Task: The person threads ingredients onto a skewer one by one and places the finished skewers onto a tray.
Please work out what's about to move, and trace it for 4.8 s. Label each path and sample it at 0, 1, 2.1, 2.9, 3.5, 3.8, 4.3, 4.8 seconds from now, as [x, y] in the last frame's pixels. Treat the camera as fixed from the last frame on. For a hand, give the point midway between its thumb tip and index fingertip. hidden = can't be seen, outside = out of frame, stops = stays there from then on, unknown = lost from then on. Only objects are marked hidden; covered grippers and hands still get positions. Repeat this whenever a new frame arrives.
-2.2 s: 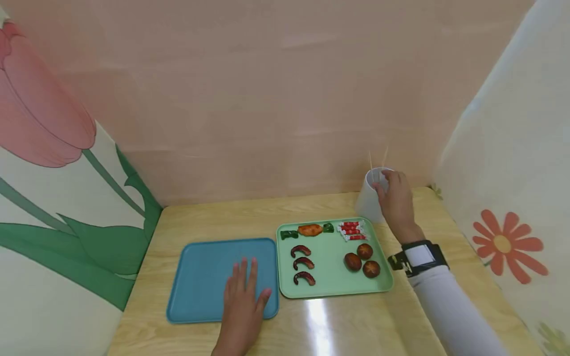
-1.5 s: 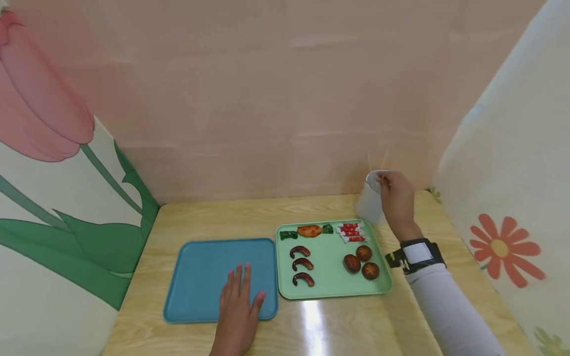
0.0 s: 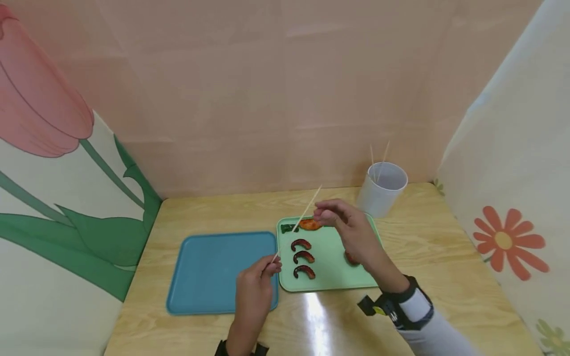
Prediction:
wooden skewer: [295, 228] [278, 234] [294, 242] [294, 240] [295, 237] [298, 231] [289, 231] [281, 231]
toy octopus tentacle: [305, 269] hidden [318, 192] [308, 203] [304, 206] [278, 244] [272, 247] [265, 248]
left hand: [293, 262] [279, 270] [292, 274] [288, 274] [287, 269] [296, 265] [287, 265] [280, 267]
right hand: [332, 214] [316, 243] [335, 193] [330, 201] [323, 210] [297, 244] [307, 239] [315, 252]

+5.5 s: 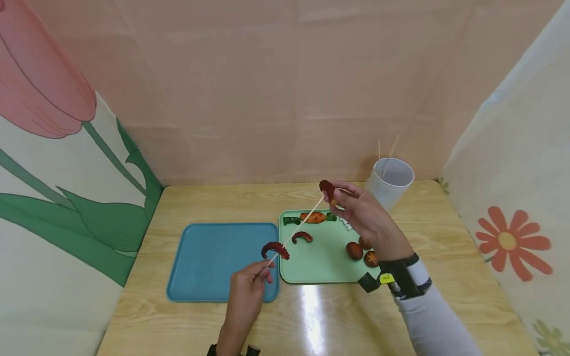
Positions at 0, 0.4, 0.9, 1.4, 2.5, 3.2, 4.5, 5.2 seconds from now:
wooden skewer: [295, 232] [296, 233] [297, 233] [290, 238] [280, 229] [283, 231] [286, 236] [272, 239]
toy octopus tentacle: [275, 247] [278, 246] [280, 245] [272, 248] [265, 242] [266, 244] [272, 244] [256, 248]
toy octopus tentacle: [327, 187] [323, 191] [319, 196] [312, 205] [280, 224] [283, 226] [289, 227] [273, 232]
toy octopus tentacle: [302, 235] [302, 235] [302, 235] [302, 235] [300, 234] [310, 192] [309, 197] [286, 216]
left hand: [287, 266] [289, 265] [290, 263] [280, 267] [276, 262] [277, 264] [282, 263] [265, 269]
right hand: [346, 189] [341, 192] [336, 197] [329, 211] [317, 234] [326, 196] [326, 199] [312, 217]

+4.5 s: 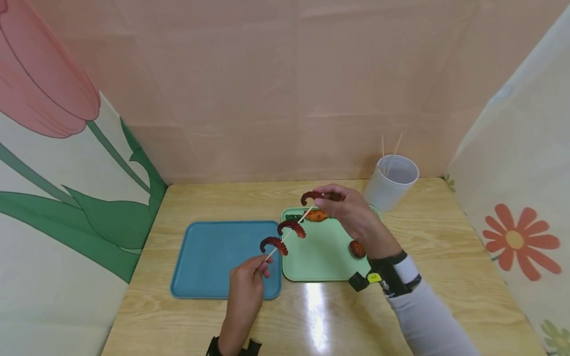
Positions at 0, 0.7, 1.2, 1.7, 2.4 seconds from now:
wooden skewer: [289, 234] [275, 237] [206, 252] [196, 252] [195, 253]
toy octopus tentacle: [274, 242] [259, 247] [199, 262] [191, 261] [191, 261]
toy octopus tentacle: [291, 225] [276, 230] [207, 244] [197, 244] [197, 245]
toy octopus tentacle: [312, 195] [288, 214] [212, 231] [201, 231] [200, 231]
left hand: [284, 262] [267, 267] [215, 281] [208, 279] [201, 278]
right hand: [328, 197] [314, 215] [324, 217] [324, 221] [325, 226]

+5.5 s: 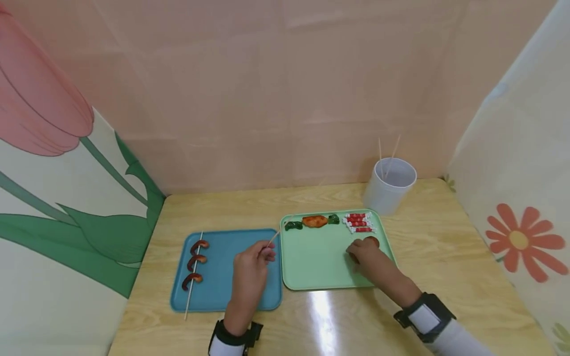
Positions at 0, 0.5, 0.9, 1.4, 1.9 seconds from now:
wooden skewer: [291, 217] [289, 221] [290, 224] [301, 230] [302, 229]
brown toy mushroom: [354, 255] [353, 256] [349, 251] [341, 201] [342, 197]
right hand: [366, 261] [367, 263] [356, 251] [361, 197] [361, 193]

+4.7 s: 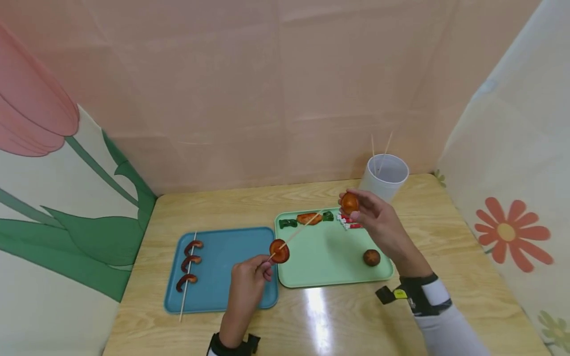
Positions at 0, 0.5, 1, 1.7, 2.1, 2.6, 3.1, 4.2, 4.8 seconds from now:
wooden skewer: [295, 234] [302, 230] [301, 232] [300, 231] [300, 231] [299, 231] [305, 231] [275, 235] [279, 236]
brown toy mushroom: [280, 251] [282, 250] [280, 250] [280, 250] [279, 250] [278, 249] [290, 244] [262, 251] [263, 254]
brown toy mushroom: [350, 204] [345, 198] [343, 197] [343, 196] [343, 197] [340, 197] [313, 224] [274, 235] [276, 238]
brown toy mushroom: [371, 257] [371, 257] [371, 257] [371, 257] [371, 257] [371, 257] hidden [369, 259] [343, 221]
left hand: [287, 262] [289, 260] [286, 261] [285, 261] [284, 261] [283, 261] [296, 256] [270, 262] [270, 264]
right hand: [364, 201] [360, 195] [358, 193] [358, 193] [358, 193] [356, 192] [327, 223] [384, 262] [355, 219]

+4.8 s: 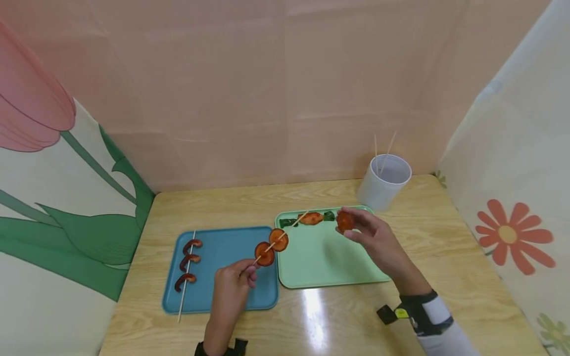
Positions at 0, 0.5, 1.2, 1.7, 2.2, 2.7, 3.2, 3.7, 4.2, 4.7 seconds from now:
wooden skewer: [281, 236] [296, 238] [296, 238] [301, 234] [271, 238] [218, 260] [211, 265] [210, 269] stops
brown toy mushroom: [265, 254] [273, 258] [273, 257] [284, 249] [264, 249] [217, 269] [209, 277] [207, 284] stops
brown toy mushroom: [279, 239] [289, 244] [289, 243] [300, 235] [276, 232] [221, 250] [212, 261] [211, 267] stops
brown toy mushroom: [346, 222] [342, 203] [340, 203] [316, 220] [290, 215] [224, 234] [215, 246] [214, 251] stops
left hand: [271, 264] [279, 268] [278, 268] [288, 263] [272, 264] [234, 286] [227, 296] [220, 303] [219, 303] [212, 285]
right hand: [358, 220] [358, 201] [356, 201] [331, 220] [330, 218] [345, 222] [352, 227] [354, 230] [367, 212] [394, 154]

